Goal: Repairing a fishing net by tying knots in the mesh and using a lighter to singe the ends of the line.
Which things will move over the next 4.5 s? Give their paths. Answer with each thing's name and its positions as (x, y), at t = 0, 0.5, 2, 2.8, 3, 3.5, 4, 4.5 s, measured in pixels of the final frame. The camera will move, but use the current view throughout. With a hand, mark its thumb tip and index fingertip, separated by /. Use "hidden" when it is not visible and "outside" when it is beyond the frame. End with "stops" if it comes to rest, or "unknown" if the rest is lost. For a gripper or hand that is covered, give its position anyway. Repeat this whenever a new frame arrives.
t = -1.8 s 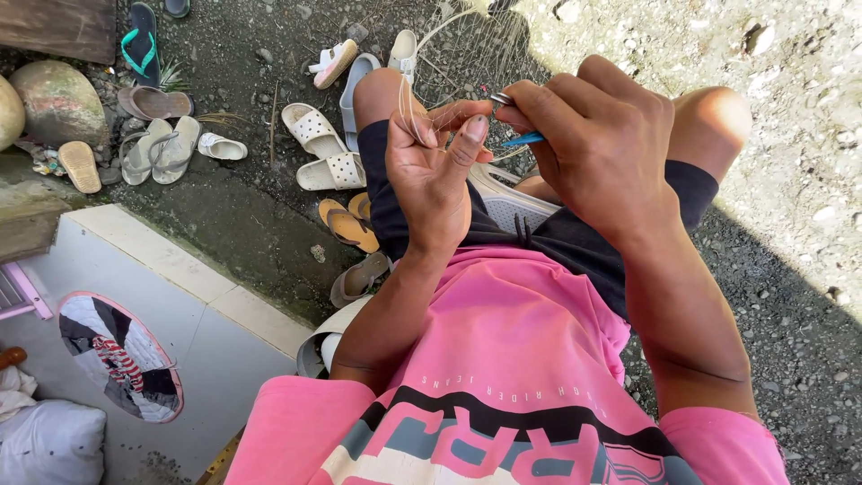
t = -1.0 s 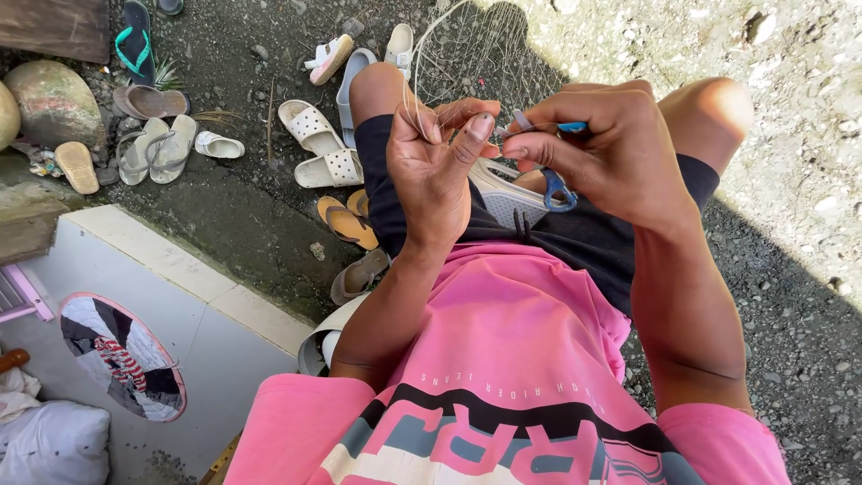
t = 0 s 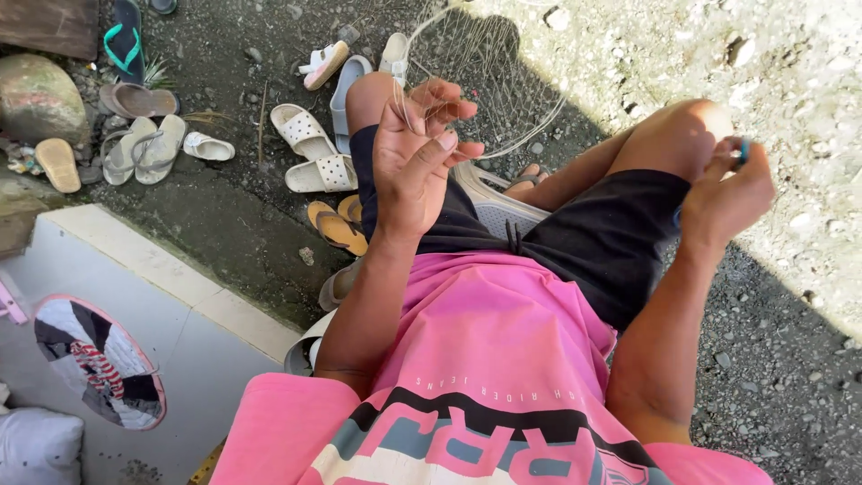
blue netting needle: (742, 151) (784, 153) (634, 144) (706, 195) (598, 203) (593, 137) (627, 162) (646, 177)
nylon fishing net with white edge line: (482, 81) (505, 81) (502, 99) (473, 81) (490, 82) (497, 78) (525, 84) (519, 87)
left hand: (448, 138)/(422, 133) (477, 138)/(446, 131) (564, 161)/(505, 163) (510, 176)/(447, 164) (529, 169)/(466, 156) (474, 112)/(495, 123) (518, 104)/(535, 87) (527, 153)/(543, 142)
right hand: (731, 147)/(721, 154) (775, 153)/(775, 142) (622, 147)/(590, 122) (668, 174)/(671, 173) (535, 190)/(560, 148) (551, 122)/(549, 119) (593, 155)/(592, 148) (595, 157)/(596, 143)

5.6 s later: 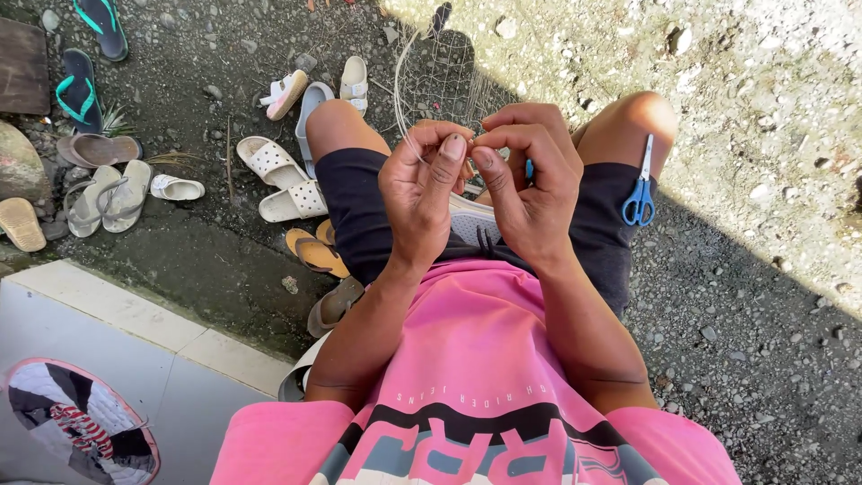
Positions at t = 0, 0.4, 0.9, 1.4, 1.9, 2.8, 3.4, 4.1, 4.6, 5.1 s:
blue netting needle: (529, 168) (503, 142) (463, 141) (475, 172) (481, 151) (497, 207) (514, 213) (556, 122) (559, 107) (825, 233)
nylon fishing net with white edge line: (442, 92) (440, 91) (457, 87) (460, 91) (448, 86) (456, 88) (453, 100) (438, 96) (440, 87) (464, 102)
left hand: (455, 142)/(467, 135) (452, 150)/(464, 143) (470, 155)/(474, 144) (451, 138)/(463, 138) (460, 137)/(467, 132) (450, 135)/(456, 134) (453, 142)/(459, 143) (442, 137)/(449, 132) (433, 150)/(421, 143) (441, 141)/(436, 170)
right hand: (481, 145)/(481, 139) (488, 138)/(489, 121) (474, 143)/(458, 116) (468, 185)/(510, 135) (473, 160)/(493, 111) (474, 197)/(465, 176) (467, 187)/(453, 182) (499, 125)/(486, 127) (510, 127)/(491, 127) outside/(802, 209)

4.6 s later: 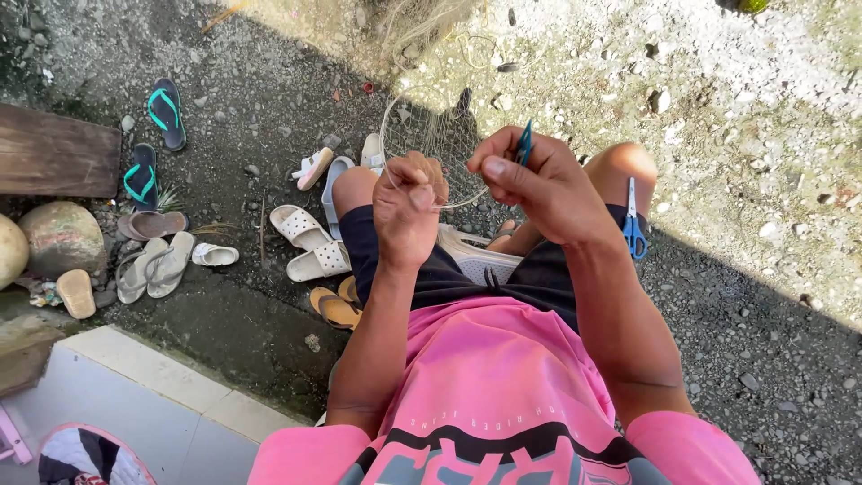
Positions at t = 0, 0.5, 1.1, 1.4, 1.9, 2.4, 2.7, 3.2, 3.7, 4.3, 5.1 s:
blue netting needle: (524, 145) (684, 196) (464, 174) (475, 162) (447, 188) (465, 211) (475, 225) (510, 237) (482, 224) (448, 208) (499, 265)
nylon fishing net with white edge line: (434, 140) (452, 149) (439, 139) (444, 141) (440, 139) (438, 150) (440, 149) (446, 149) (423, 148) (431, 145) (446, 147)
left hand: (431, 188)/(421, 184) (436, 179)/(434, 203) (425, 175)/(427, 196) (425, 175)/(432, 193) (425, 175)/(434, 187) (407, 182)/(430, 194) (413, 185)/(433, 192) (424, 175)/(430, 188) (408, 192)/(424, 175) (432, 198)/(446, 181) (464, 206)/(424, 214)
right hand: (488, 163)/(474, 165) (716, 202)/(663, 181) (451, 174)/(457, 168) (473, 156)/(475, 147) (440, 192)/(431, 176) (507, 222)/(488, 205) (462, 227)/(456, 218) (466, 232)/(450, 231) (485, 185)/(455, 156) (448, 217)/(433, 199) (497, 285)/(478, 262)

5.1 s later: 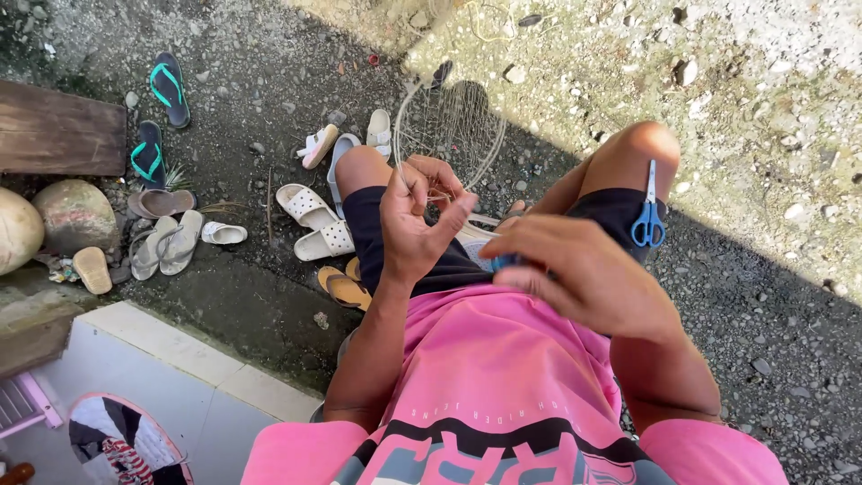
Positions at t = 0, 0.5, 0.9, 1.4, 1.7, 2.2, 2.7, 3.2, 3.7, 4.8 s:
blue netting needle: (504, 263) (485, 188) (463, 197) (531, 149) (510, 162) (535, 147) (544, 138) (540, 126) (509, 255) (599, 141)
nylon fishing net with white edge line: (450, 132) (452, 131) (461, 125) (459, 133) (451, 133) (449, 141) (453, 138) (456, 136) (464, 143) (467, 134)
left hand: (469, 196)/(426, 204) (466, 204)/(435, 220) (464, 171)/(447, 194) (459, 193)/(436, 199) (458, 188)/(443, 207) (452, 192)/(437, 210) (455, 191)/(443, 210) (456, 186)/(446, 205) (474, 212)/(428, 216) (461, 190)/(462, 204)
right hand: (501, 286)/(482, 258) (480, 180)/(477, 181) (468, 192)/(469, 186) (535, 147)/(519, 137) (492, 156)/(497, 156) (490, 138)/(497, 136) (487, 125)/(495, 128) (482, 111)/(492, 119) (481, 293)/(474, 254) (618, 155)/(611, 129)

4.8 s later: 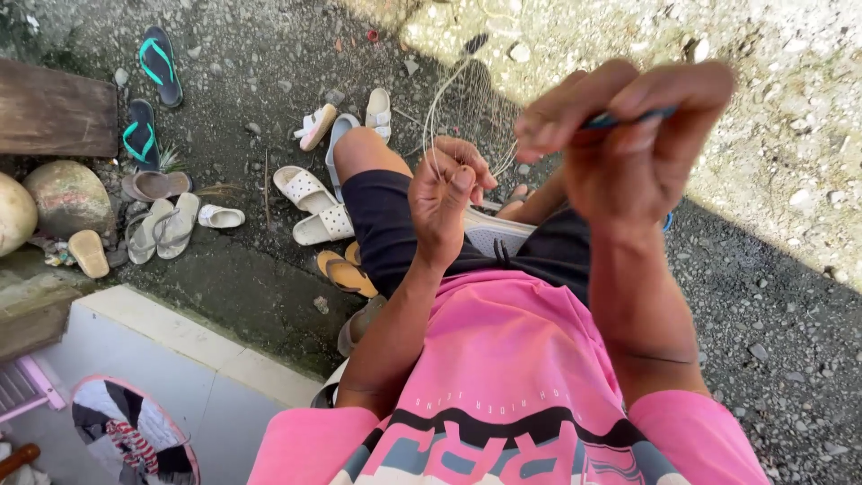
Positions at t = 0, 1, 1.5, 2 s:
blue netting needle: (620, 120) (517, 108) (491, 132) (465, 157)
nylon fishing net with white edge line: (471, 115) (458, 124) (451, 118) (442, 115)
left hand: (464, 173)/(466, 189) (452, 188)/(431, 215) (459, 182)/(442, 209) (457, 187)/(443, 209)
right hand: (641, 135)/(633, 107) (531, 117)/(505, 86) (515, 101)/(495, 111) (462, 177)/(436, 160)

